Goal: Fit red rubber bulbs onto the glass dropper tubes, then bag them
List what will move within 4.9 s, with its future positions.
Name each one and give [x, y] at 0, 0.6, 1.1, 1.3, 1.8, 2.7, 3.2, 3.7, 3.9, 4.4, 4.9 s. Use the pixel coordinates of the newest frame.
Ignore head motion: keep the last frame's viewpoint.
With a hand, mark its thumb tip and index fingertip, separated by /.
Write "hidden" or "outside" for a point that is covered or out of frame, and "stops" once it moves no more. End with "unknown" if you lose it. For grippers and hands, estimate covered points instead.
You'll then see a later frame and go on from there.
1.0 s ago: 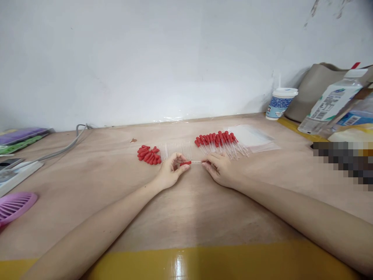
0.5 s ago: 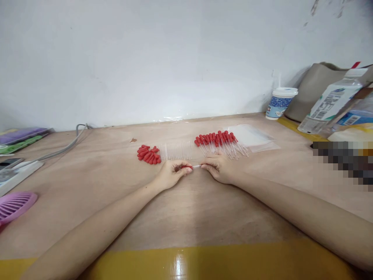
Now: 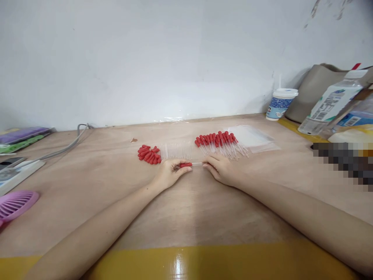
red rubber bulb: [186, 165] [188, 169] [187, 168] [194, 159] [194, 153] [194, 144] [194, 144] hidden hidden hidden hidden
clear glass dropper tube: [199, 164] [199, 168] [199, 168] [205, 161] [201, 159] [195, 155] hidden hidden hidden hidden hidden
clear glass dropper tube: hidden hidden hidden hidden hidden hidden hidden [190, 149] [192, 148] [195, 167] [198, 164]
left hand: [192, 169]/[192, 164] [194, 172]/[194, 169] [193, 171]/[194, 167] [189, 167]/[189, 156] [189, 169]/[191, 168] [189, 170]/[190, 170] [188, 169]/[190, 170] [188, 170]/[190, 170] [175, 157]/[174, 159] [161, 151]/[156, 152] [171, 142]/[168, 144]
right hand: [205, 165]/[202, 165] [203, 169]/[202, 172] [201, 169]/[203, 173] [209, 161]/[209, 167] [206, 145]/[206, 145] [198, 147]/[201, 148] [193, 147]/[194, 146] [192, 148]/[195, 150] [196, 149]/[199, 149] [201, 169]/[204, 164] [202, 164]/[204, 167]

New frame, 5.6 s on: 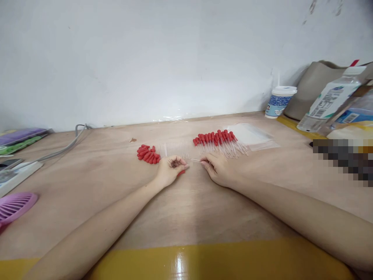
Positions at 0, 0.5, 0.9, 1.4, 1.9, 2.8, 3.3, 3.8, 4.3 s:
red rubber bulb: [181, 172] [178, 171] [185, 162] [187, 161] [189, 166] [189, 167] [190, 159] [195, 141] [195, 141]
clear glass dropper tube: [197, 161] [200, 160] [197, 161] [197, 162] [199, 165] [199, 166] [200, 162] [197, 152] [197, 154]
left hand: [189, 166]/[186, 166] [187, 177]/[181, 170] [191, 164]/[187, 162] [191, 164]/[192, 163] [194, 168]/[195, 167] [194, 171]/[195, 168] [190, 164]/[187, 154] [190, 168]/[190, 165] [190, 168]/[190, 167]
right hand: [203, 162]/[201, 164] [206, 162]/[204, 164] [205, 164]/[201, 163] [203, 165]/[199, 167] [206, 165]/[199, 165] [203, 166]/[202, 169] [203, 162]/[205, 167] [198, 143]/[200, 142] [195, 142]/[201, 142]

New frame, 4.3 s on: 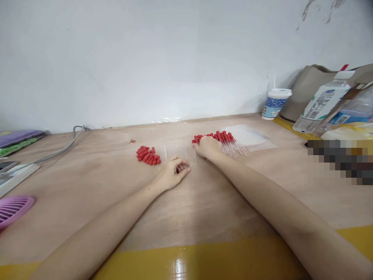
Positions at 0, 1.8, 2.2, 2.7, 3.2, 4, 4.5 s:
red rubber bulb: hidden hidden [187, 163] [187, 163] [189, 168] stops
clear glass dropper tube: hidden [205, 156] [201, 161] [198, 163] [199, 166] [199, 168] [199, 170]
left hand: [190, 169]/[189, 168] [158, 140]/[156, 144] [189, 165]/[188, 161] [191, 166]/[192, 166] [193, 170]/[195, 169] [194, 173]/[194, 170] [192, 173]/[194, 170]
right hand: [194, 143]/[200, 143] [212, 158]/[207, 156] [208, 164]/[204, 163] [204, 166]/[199, 167] [205, 167]/[199, 168] [205, 167]/[204, 172] [203, 168]/[207, 176]

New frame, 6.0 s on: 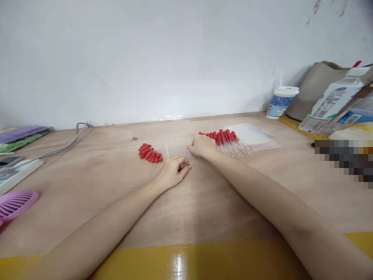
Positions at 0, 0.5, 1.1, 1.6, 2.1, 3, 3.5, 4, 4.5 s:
red rubber bulb: hidden hidden hidden [180, 157] [188, 163] [192, 166] stops
clear glass dropper tube: [189, 149] [192, 141] [214, 154] [213, 157] [202, 160] [203, 166] stops
left hand: [190, 167]/[189, 168] [183, 161]/[181, 163] [160, 152]/[158, 154] [180, 160]/[181, 153] [191, 163]/[193, 164] [196, 168]/[197, 168] [198, 172]/[198, 169] [196, 170]/[195, 166] [197, 172]/[195, 167]
right hand: [191, 146]/[194, 145] [195, 144]/[198, 144] [220, 155]/[217, 153] [219, 156]/[216, 156] [213, 161]/[206, 159] [209, 166]/[206, 170] [207, 168]/[213, 175] [209, 165]/[207, 167] [205, 167]/[209, 174]

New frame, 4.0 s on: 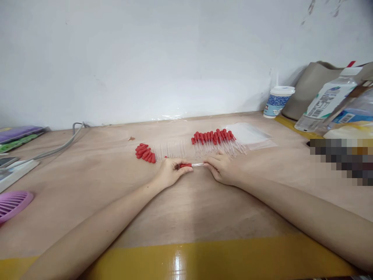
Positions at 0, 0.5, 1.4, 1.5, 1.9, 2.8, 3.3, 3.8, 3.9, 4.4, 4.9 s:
red rubber bulb: [186, 166] [186, 167] [193, 141] stops
clear glass dropper tube: [199, 165] [198, 167] [194, 152] [193, 152] [193, 152] [193, 152] [193, 152] hidden hidden hidden hidden
red rubber bulb: [166, 157] [166, 157] hidden hidden hidden [173, 161] [182, 164] [183, 162] [182, 164] [187, 163] [186, 166]
clear glass dropper tube: hidden hidden hidden hidden hidden [185, 147] [209, 156] [197, 161] [195, 163] [197, 164] [198, 164]
left hand: [193, 169]/[191, 166] [194, 172]/[192, 167] [185, 167]/[184, 167] [185, 168]/[184, 167] [184, 168]/[184, 166] [174, 163]/[170, 165] [184, 168]/[182, 164] [187, 165]/[188, 160] [188, 165]/[189, 162] [191, 165]/[191, 163] [193, 169]/[193, 165]
right hand: [205, 165]/[204, 167] [201, 167]/[205, 174] [195, 144]/[198, 146] [195, 145]/[198, 148] [194, 147]/[197, 149] [188, 142]/[190, 142] [216, 158]/[208, 154] [204, 165]/[198, 163] [203, 166]/[197, 165] [201, 167]/[197, 168] [204, 165]/[200, 166]

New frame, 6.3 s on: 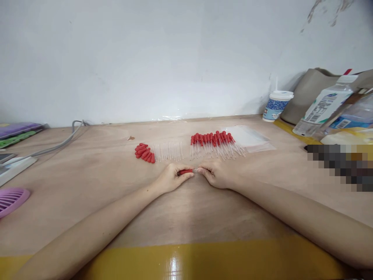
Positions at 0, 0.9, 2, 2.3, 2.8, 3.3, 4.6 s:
red rubber bulb: [186, 172] [202, 140] [198, 139] hidden hidden hidden hidden
clear glass dropper tube: [198, 171] [202, 152] [199, 151] hidden hidden hidden hidden
red rubber bulb: hidden hidden hidden hidden hidden [144, 145] [188, 169]
clear glass dropper tube: hidden hidden hidden [183, 152] [184, 146] [207, 155] [198, 169]
left hand: [193, 175]/[197, 171] [188, 176]/[188, 168] [188, 176]/[188, 167] [184, 164]/[181, 167] [149, 153]/[143, 157] [148, 149]/[143, 151] [191, 171]/[193, 170]
right hand: [199, 169]/[201, 176] [203, 141]/[204, 146] [198, 144]/[201, 145] [185, 148]/[188, 149] [185, 147]/[187, 148] [213, 158]/[207, 155] [205, 169]/[201, 172]

